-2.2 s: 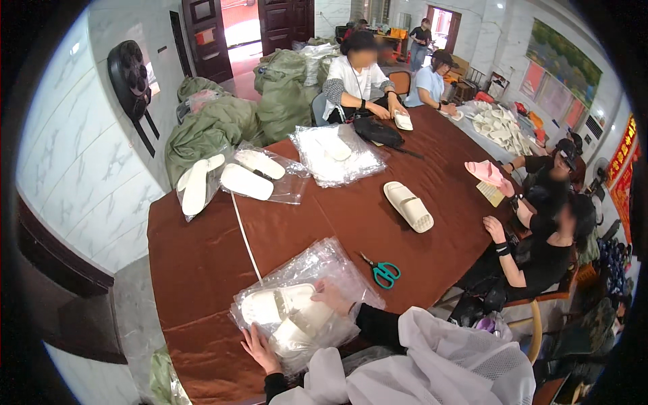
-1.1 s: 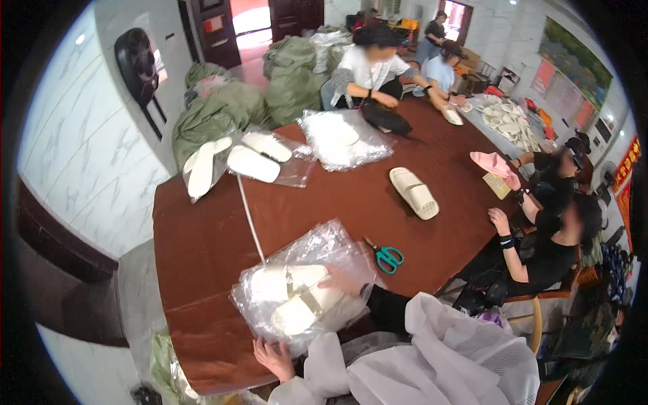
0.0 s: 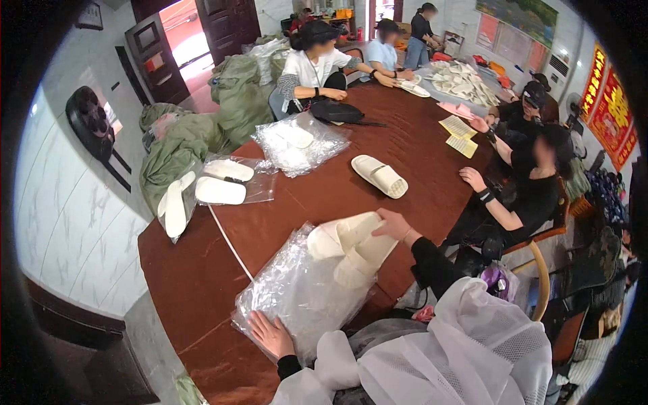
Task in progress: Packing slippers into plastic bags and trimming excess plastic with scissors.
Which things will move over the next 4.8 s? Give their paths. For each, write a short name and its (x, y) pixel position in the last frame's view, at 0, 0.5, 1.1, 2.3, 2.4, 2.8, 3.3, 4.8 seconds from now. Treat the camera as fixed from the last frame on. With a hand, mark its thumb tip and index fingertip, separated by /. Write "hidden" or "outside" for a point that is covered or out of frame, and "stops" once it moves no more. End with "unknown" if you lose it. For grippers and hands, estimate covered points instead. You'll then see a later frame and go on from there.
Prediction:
green-handled scissors: (363, 246) (363, 246) hidden (363, 238) (353, 242) (313, 298) (306, 300) (317, 303)
pair of cream slippers: (352, 246) (267, 306) (302, 291) stops
left hand: (276, 320)/(257, 312) (272, 326)/(255, 320) (272, 322)/(256, 313) (287, 310)/(284, 309) (287, 305)/(284, 304) (283, 308)/(281, 305) (283, 308)/(283, 306) (264, 313)/(264, 319)
right hand: (371, 234)/(376, 217) (296, 288)/(289, 272) (348, 233)/(347, 226) (363, 238)/(364, 228) (354, 249)/(348, 233) (326, 300)/(314, 291) (313, 299)/(306, 293) (328, 306)/(310, 296)

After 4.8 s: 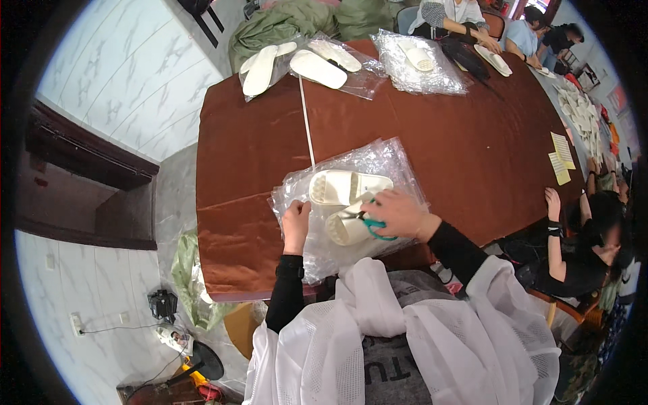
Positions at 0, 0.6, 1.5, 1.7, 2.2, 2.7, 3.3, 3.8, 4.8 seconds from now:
green-handled scissors: (367, 220) (413, 190) (441, 189) (443, 198) stops
pair of cream slippers: (351, 204) (351, 204) (351, 204) (351, 204) (351, 204) (357, 202) (359, 188) (352, 195) (481, 121)
left hand: (307, 204)/(304, 209) (243, 227)/(250, 231) (229, 346)/(235, 347) (235, 338)/(239, 340) (225, 338)/(222, 337) (307, 235)/(305, 220) (328, 224)/(317, 201) (310, 218)/(306, 199) (320, 226)/(305, 210)
right hand: (376, 229)/(365, 209) (413, 198)/(410, 178) (435, 192)/(432, 180) (437, 195)/(438, 184) (391, 217)/(390, 210) (368, 214)/(380, 206) (403, 218)/(401, 207) (359, 216)/(354, 208) (395, 112)/(392, 103)

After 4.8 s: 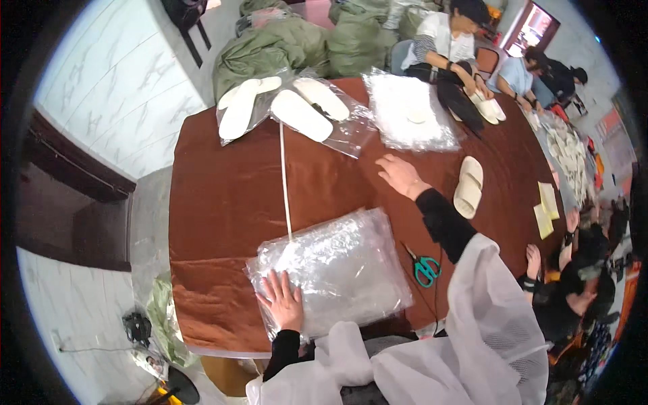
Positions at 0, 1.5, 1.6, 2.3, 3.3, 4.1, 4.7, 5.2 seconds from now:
pair of cream slippers: (309, 108) (329, 255) (327, 260) (311, 279) (313, 279) (303, 274) (312, 269) (348, 249)
clear plastic bag: (323, 114) (346, 256) (347, 261) (329, 279) (330, 286) (321, 273) (324, 270) (346, 249)
left hand: (296, 289)/(281, 272) (261, 283)/(264, 270) (260, 281)/(264, 268) (274, 300)/(265, 289) (273, 302)/(265, 291) (272, 301)/(264, 289) (270, 299)/(261, 288) (251, 333)/(249, 325)
right hand: (382, 174)/(380, 163) (417, 206)/(415, 200) (416, 205)/(417, 197) (370, 280)/(375, 269) (381, 286)/(365, 283) (338, 273)/(347, 267) (347, 262)/(351, 258) (397, 247)/(390, 242)

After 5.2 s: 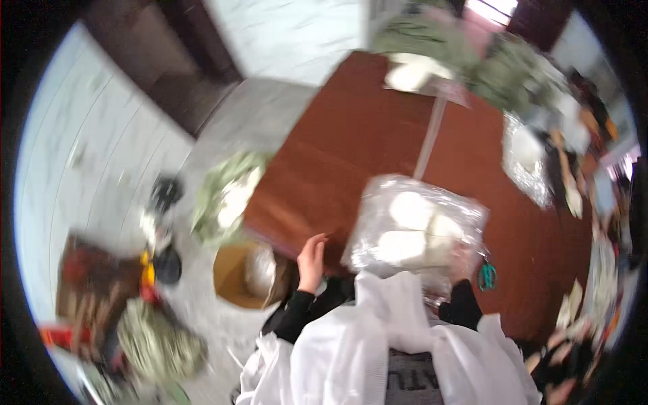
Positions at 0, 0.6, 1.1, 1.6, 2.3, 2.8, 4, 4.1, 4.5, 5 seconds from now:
pair of cream slippers: (420, 231) (436, 229) (438, 222) (414, 231) (406, 238) (415, 227) (425, 230) stops
clear plastic bag: (417, 231) (447, 218) (453, 216) (419, 237) (408, 233) (406, 226) (412, 234) stops
left hand: (321, 243)/(322, 236) (312, 322)/(312, 323) (317, 329)/(318, 329) (273, 253)/(277, 249) (356, 247)/(356, 229) (362, 208)/(358, 189) (365, 212)/(365, 193) (367, 210)/(370, 196) (387, 221)/(385, 216) (381, 214)/(383, 216)
right hand: (468, 245)/(463, 240) (466, 234)/(460, 237) (479, 231)/(473, 235) (452, 251)/(456, 242) (428, 236)/(434, 229) (436, 228)/(449, 220) (467, 251)/(471, 251) (477, 267)/(485, 261) (473, 280)/(487, 266) (483, 273)/(486, 270)

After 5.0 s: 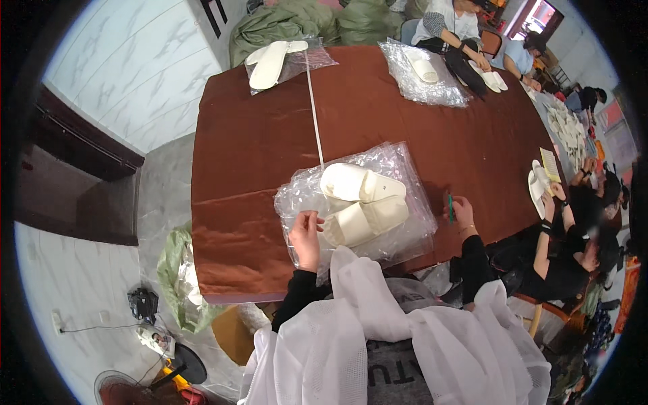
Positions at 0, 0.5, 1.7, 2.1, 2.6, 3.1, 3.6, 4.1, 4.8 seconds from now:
green-handled scissors: (451, 206) (356, 207) (436, 199) stops
pair of cream slippers: (364, 202) (364, 202) (364, 202) (369, 204) (364, 186) (409, 158) (485, 147) stops
pair of cream slippers: (270, 63) (270, 63) (270, 63) (270, 63) (270, 63) (270, 63) (270, 63) (270, 63) (361, 119)
clear plastic bag: (287, 62) (287, 62) (287, 62) (287, 62) (287, 62) (287, 62) (287, 62) (287, 62) (378, 119)
left hand: (313, 214)/(316, 215) (321, 211)/(323, 211) (213, 286)/(197, 283) (328, 205)/(322, 185) (328, 210)/(329, 189) (325, 216)/(316, 192) (329, 213)/(321, 194) (336, 222)/(327, 203) (327, 212)/(318, 192)
right hand: (448, 203)/(450, 198) (361, 221)/(350, 200) (371, 217)/(374, 210) (384, 221)/(391, 214) (386, 210)/(385, 205) (421, 182)/(423, 173) (406, 99)/(405, 95) (278, 84)/(281, 81) (415, 100)/(394, 83)

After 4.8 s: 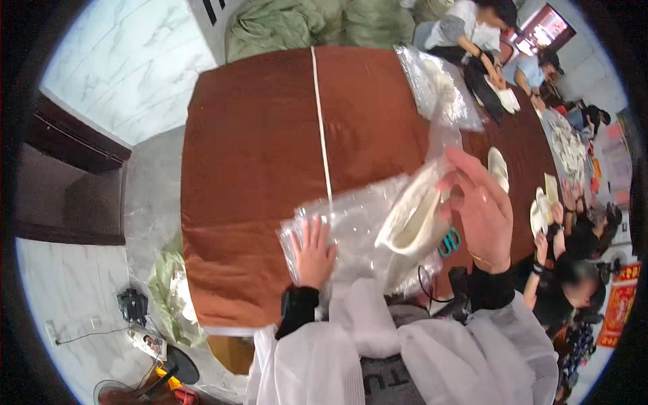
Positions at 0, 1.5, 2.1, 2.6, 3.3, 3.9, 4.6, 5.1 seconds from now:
pair of cream slippers: (415, 215) (370, 260) (372, 272) (343, 267) (323, 266) (344, 246) (363, 259) (371, 249)
clear plastic bag: (425, 197) (374, 248) (380, 256) (345, 264) (335, 263) (357, 255) (375, 261) (374, 252)
left hand: (334, 247)/(325, 225) (344, 285)/(331, 276) (323, 283)/(319, 283) (301, 288)/(298, 286) (296, 285)/(293, 283) (280, 291)/(285, 276) (331, 290)/(326, 275) (316, 293)/(311, 281)
right hand: (479, 192)/(453, 154) (441, 197)/(442, 191) (463, 204)/(457, 205) (432, 244)/(410, 243) (350, 268)/(329, 260) (366, 261)/(353, 241) (389, 263)/(370, 254) (382, 252)/(382, 241)

